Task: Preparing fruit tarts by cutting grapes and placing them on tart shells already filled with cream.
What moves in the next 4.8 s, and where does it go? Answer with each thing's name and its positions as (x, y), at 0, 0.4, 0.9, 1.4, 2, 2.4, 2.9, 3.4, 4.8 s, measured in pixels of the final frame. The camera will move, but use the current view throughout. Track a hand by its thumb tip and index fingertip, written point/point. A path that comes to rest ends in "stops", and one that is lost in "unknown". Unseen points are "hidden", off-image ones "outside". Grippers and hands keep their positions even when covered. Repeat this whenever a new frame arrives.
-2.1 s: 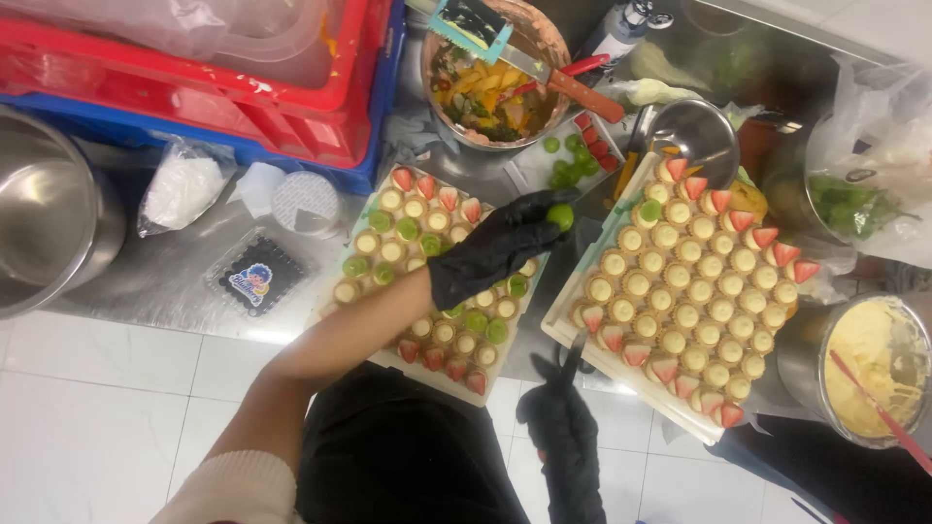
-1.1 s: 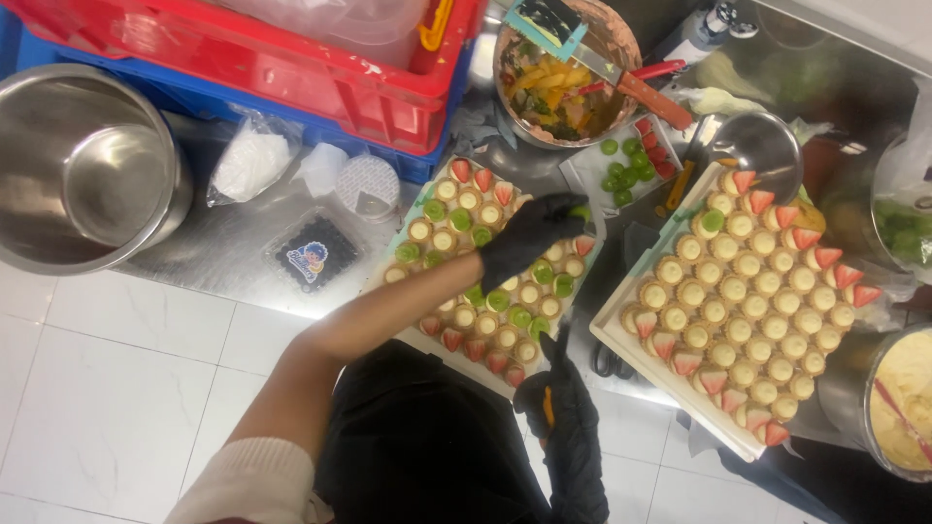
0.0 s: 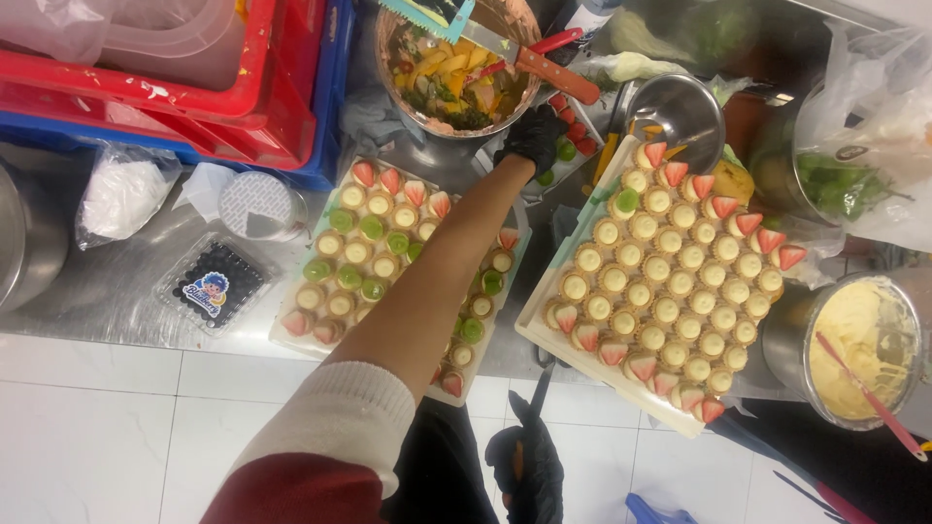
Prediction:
orange-handled paring knife: (532, 415) (524, 415) (520, 415) (516, 416) (467, 392) (428, 411) (419, 398) (381, 366) (439, 424)
green grape: hidden hidden (547, 180) (530, 188) (471, 362) (412, 399) (385, 424) (384, 410) (402, 424)
left hand: (553, 138)/(561, 121) (560, 143)/(555, 142) (550, 160)/(546, 165) (541, 159)/(539, 168) (454, 376)/(484, 355) (397, 422)/(416, 386) (370, 452)/(388, 403) (373, 445)/(389, 415) (395, 405)/(414, 405)

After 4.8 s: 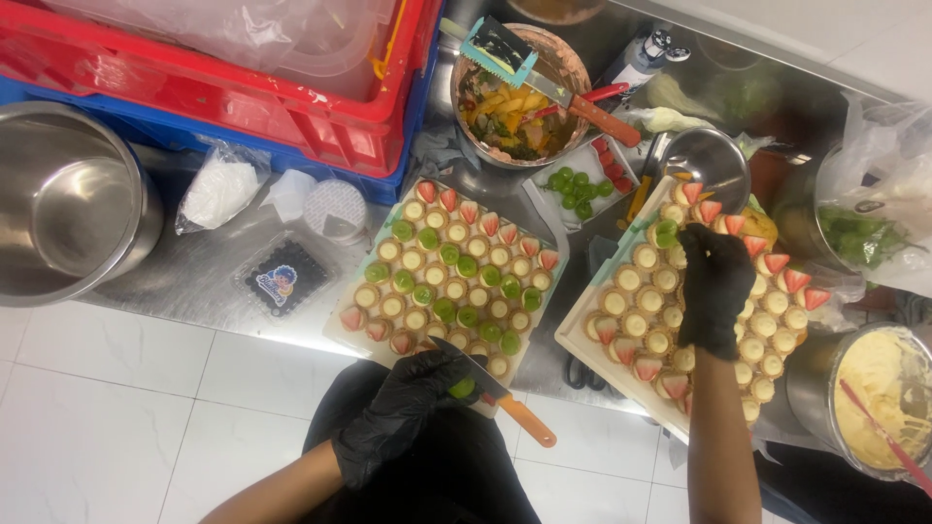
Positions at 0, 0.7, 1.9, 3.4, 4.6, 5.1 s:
orange-handled paring knife: (495, 390) (462, 364) (459, 368) (465, 366) (456, 368) (490, 412)
green grape: (462, 387) (445, 332) (434, 340) (443, 347) (471, 381) (494, 390)
left hand: (457, 369)/(472, 372) (438, 349)/(449, 299) (429, 360)/(434, 314) (435, 364)/(441, 324) (451, 375)/(462, 364) (468, 387)/(475, 388)
right hand: (677, 243)/(685, 238) (489, 390)/(481, 334) (462, 386)/(479, 325) (465, 388)/(484, 324) (474, 396)/(478, 367) (505, 405)/(497, 382)

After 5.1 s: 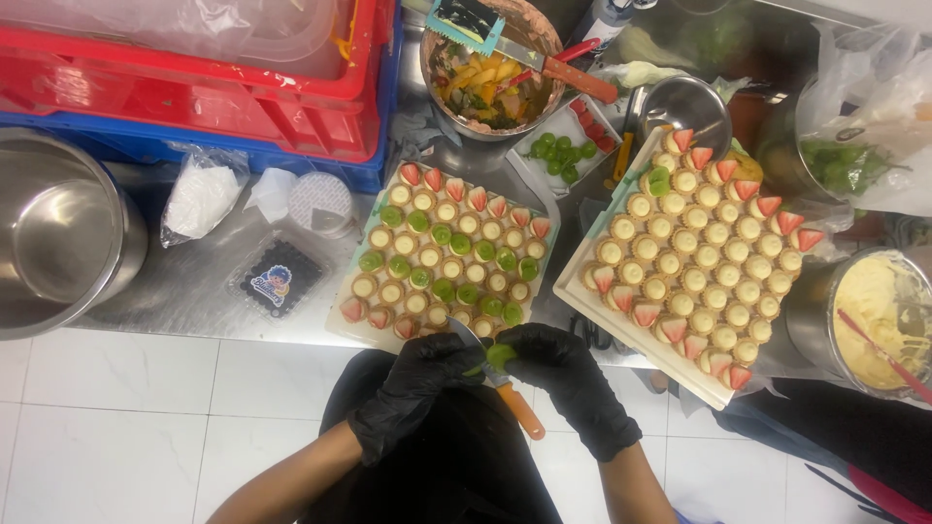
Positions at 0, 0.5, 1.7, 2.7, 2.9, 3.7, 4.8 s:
orange-handled paring knife: (497, 378) (507, 384) (496, 368) (696, 215) (688, 212) (662, 366) (610, 273)
green grape: (498, 357) (516, 355) (633, 221) stops
green grape piece: (473, 370) (483, 372) (468, 360) (660, 235) stops
left hand: (472, 357)/(480, 357) (483, 358)/(495, 353) (468, 345)/(479, 337) (495, 360)/(502, 316) (492, 356)/(502, 320) (547, 163)/(553, 147) (556, 265)/(574, 239)
right hand: (510, 369)/(500, 349) (529, 357)/(519, 342) (580, 290)/(585, 257) (666, 236)/(669, 227) (662, 237)/(664, 226) (648, 374)/(641, 369) (560, 289)/(578, 258)

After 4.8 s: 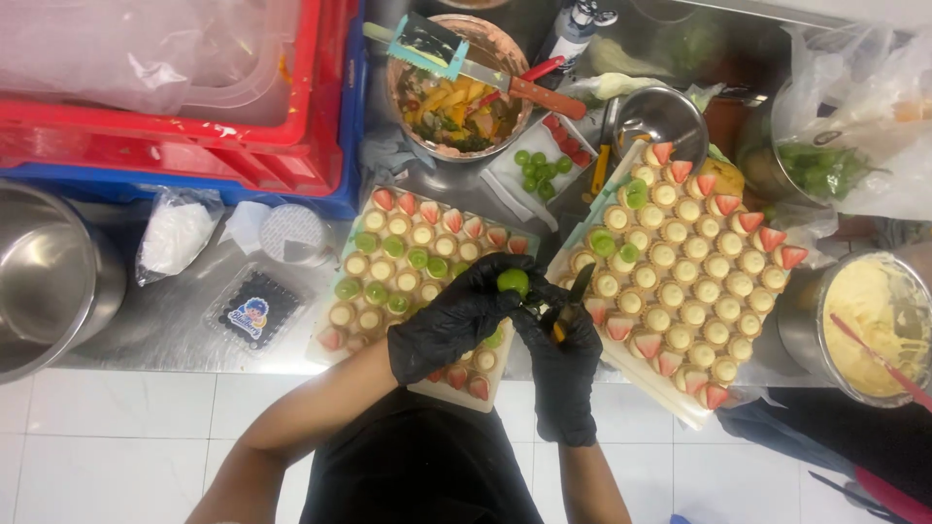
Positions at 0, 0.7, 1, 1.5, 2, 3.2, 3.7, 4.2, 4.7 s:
orange-handled paring knife: (571, 303) (493, 337) (517, 188) (462, 269) (418, 335) (386, 362) (454, 410) (471, 400) (480, 391)
green grape: (513, 282) (354, 244) (339, 274) (351, 300) (384, 338) (387, 385) (419, 403) (433, 394) (442, 389)
green grape slice: hidden hidden hidden hidden hidden hidden (490, 372) (647, 266) (634, 253)
left hand: (513, 297)/(533, 268) (357, 254)/(354, 229) (315, 281)/(340, 240) (339, 314)/(353, 276) (374, 365)/(378, 337) (368, 409)/(384, 384) (406, 411)/(421, 384) (430, 386)/(449, 379) (433, 370)/(450, 368)
right hand: (521, 321)/(538, 287) (486, 315)/(474, 310) (490, 163)/(507, 134) (416, 339)/(400, 291) (424, 375)/(424, 313) (408, 406)/(400, 366) (493, 390)/(499, 354) (660, 269)/(659, 253) (631, 259)/(640, 233)

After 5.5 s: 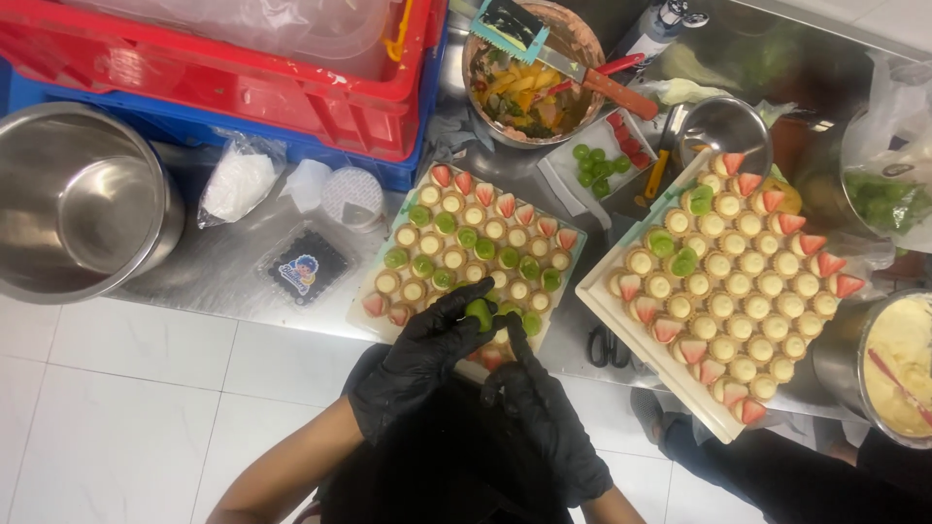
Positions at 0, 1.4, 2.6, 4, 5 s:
orange-handled paring knife: (507, 344) (477, 331) (478, 340) (474, 326) (485, 367)
green grape: (479, 313) (456, 331) (466, 335) (490, 345) (485, 367)
left hand: (478, 330)/(492, 293) (445, 352)/(454, 318) (458, 354)/(467, 315) (464, 346)/(477, 334) (472, 367)/(484, 348)
right hand: (509, 378)/(513, 324) (471, 361)/(489, 302) (467, 372)/(492, 306) (480, 369)/(485, 317) (503, 372)/(502, 350)

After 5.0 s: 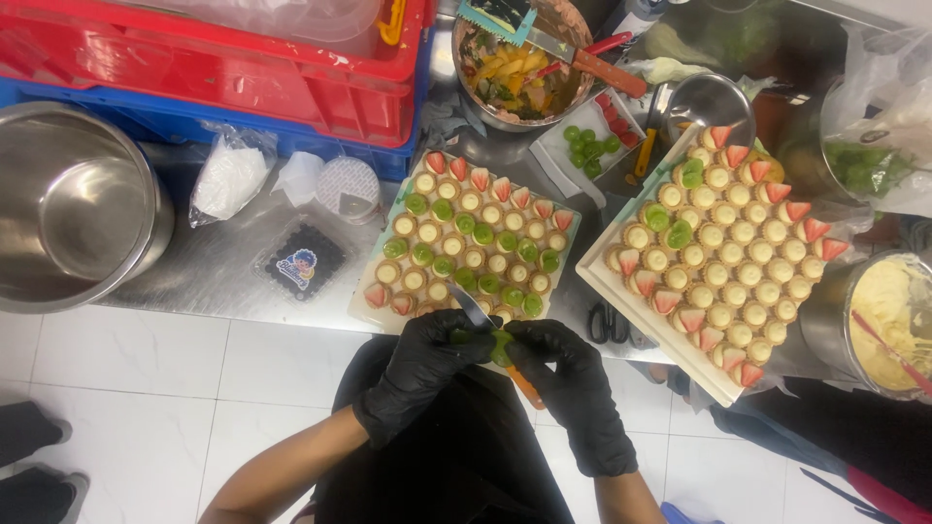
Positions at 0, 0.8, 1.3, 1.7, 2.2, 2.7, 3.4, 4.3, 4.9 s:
orange-handled paring knife: (498, 346) (538, 355) (559, 343) (569, 339) (617, 298) (676, 280) (739, 261) (643, 390) (699, 201)
green grape: (498, 346) (543, 357) (698, 242) (685, 244) (704, 242) stops
green grape piece: (463, 338) hidden hidden hidden (590, 320) (670, 316) (713, 260) stops
pair of green grapes: hidden hidden hidden hidden hidden hidden hidden (595, 138) (647, 184)
left hand: (486, 347)/(496, 328) (523, 348)/(530, 337) (540, 331)/(550, 326) (550, 327)/(558, 319) (609, 332)/(611, 309) (657, 346)/(644, 285) (573, 238)/(576, 208) (595, 147)/(593, 127) (633, 221)/(641, 181)
right hand: (515, 350)/(512, 330) (556, 363)/(545, 343) (704, 247)/(707, 234) (692, 249)/(697, 233) (634, 339)/(644, 295) (687, 317)/(677, 305) (727, 262)/(735, 254) (632, 420)/(621, 403) (668, 209)/(658, 198)

